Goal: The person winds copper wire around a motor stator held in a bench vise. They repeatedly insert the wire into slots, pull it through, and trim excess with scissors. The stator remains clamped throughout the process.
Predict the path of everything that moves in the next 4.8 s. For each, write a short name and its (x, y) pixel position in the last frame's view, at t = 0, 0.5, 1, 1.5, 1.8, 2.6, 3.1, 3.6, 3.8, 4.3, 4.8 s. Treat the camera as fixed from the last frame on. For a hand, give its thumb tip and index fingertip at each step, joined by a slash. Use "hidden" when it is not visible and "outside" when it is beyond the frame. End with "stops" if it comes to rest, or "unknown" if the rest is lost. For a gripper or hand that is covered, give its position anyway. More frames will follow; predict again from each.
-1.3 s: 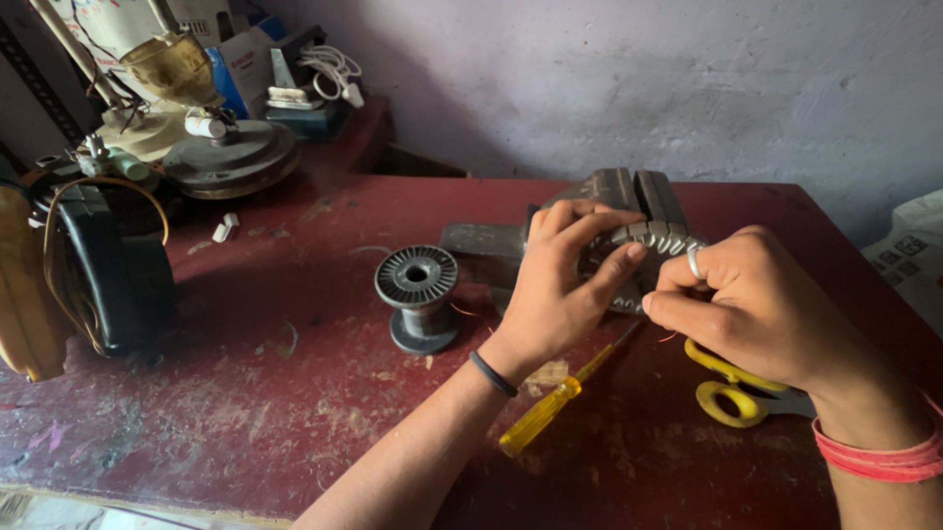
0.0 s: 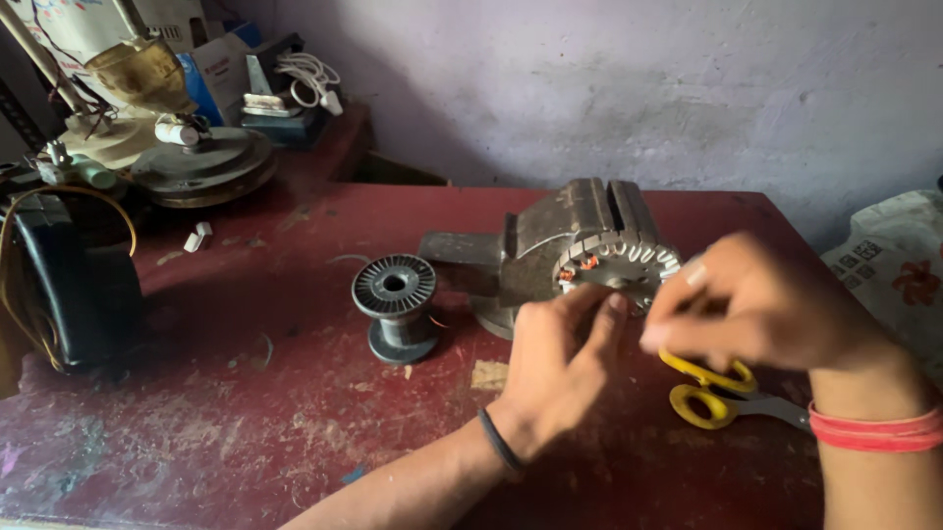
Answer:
thin copper wire: (634, 306) (614, 289) (600, 299) (602, 298) (603, 303) (621, 300) (607, 292) (603, 310) (610, 316) (598, 255) (590, 259)
left hand: (618, 303)/(623, 306) (599, 327)/(624, 327) (596, 327)/(622, 331) (597, 328)/(624, 331) (597, 329)/(621, 332) (617, 353)/(635, 360) (618, 395)/(624, 394) (574, 320)/(582, 261) (603, 306)/(613, 268) (598, 279)/(590, 268) (590, 271)/(578, 264)
right hand: (665, 344)/(671, 347) (615, 254)/(629, 175) (581, 267)/(604, 176) (584, 270)/(604, 197) (584, 282)/(608, 174) (660, 257)/(634, 221) (616, 288)/(613, 272) (619, 327)/(615, 309) (619, 331)/(615, 318) (607, 237)/(615, 229) (607, 247)/(593, 233)

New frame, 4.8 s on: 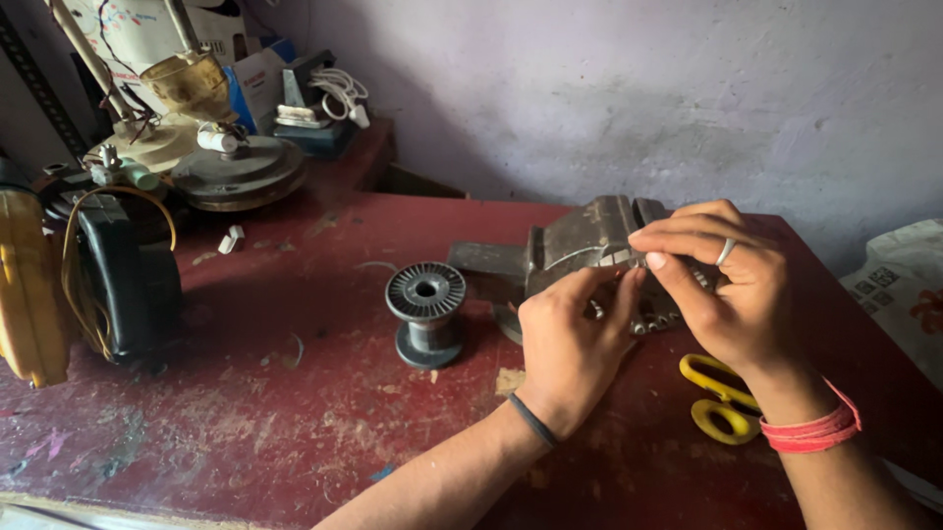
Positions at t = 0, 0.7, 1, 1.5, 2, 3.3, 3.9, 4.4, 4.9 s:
thin copper wire: (639, 262) (629, 264) (634, 264) (640, 270) (635, 267) (641, 293) (643, 297) (640, 297) (647, 300)
left hand: (640, 273)/(628, 267) (627, 283)/(619, 274) (634, 285)/(628, 270) (629, 285)/(630, 267) (627, 285)/(628, 263) (643, 330)/(627, 315) (640, 331)/(628, 338) (639, 333)/(630, 341) (645, 340)/(638, 343)
right hand: (655, 251)/(642, 238) (634, 248)/(641, 234) (638, 250)/(650, 247) (668, 251)/(645, 240) (661, 268)/(648, 241) (637, 273)/(628, 241) (645, 275)/(632, 224) (637, 267)/(641, 218) (646, 275)/(659, 204)

